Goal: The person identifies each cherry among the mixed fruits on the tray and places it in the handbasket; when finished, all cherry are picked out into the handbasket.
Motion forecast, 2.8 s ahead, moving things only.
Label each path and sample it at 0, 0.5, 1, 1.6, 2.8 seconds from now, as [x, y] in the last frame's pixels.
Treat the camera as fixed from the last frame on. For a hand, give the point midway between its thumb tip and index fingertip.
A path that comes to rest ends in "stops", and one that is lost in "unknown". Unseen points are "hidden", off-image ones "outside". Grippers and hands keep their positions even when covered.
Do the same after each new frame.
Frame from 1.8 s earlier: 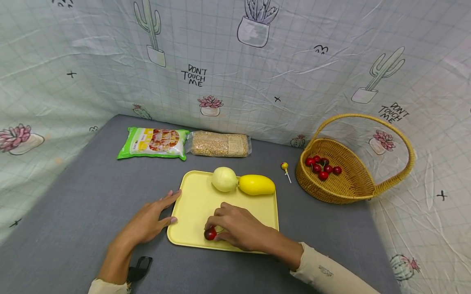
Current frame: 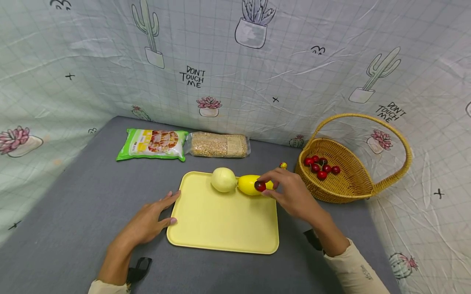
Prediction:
dark red cherry: [260, 185] [276, 177] [296, 170] [322, 173] [334, 175]
right hand: [259, 189] [276, 180] [296, 172] [320, 165] [333, 175]

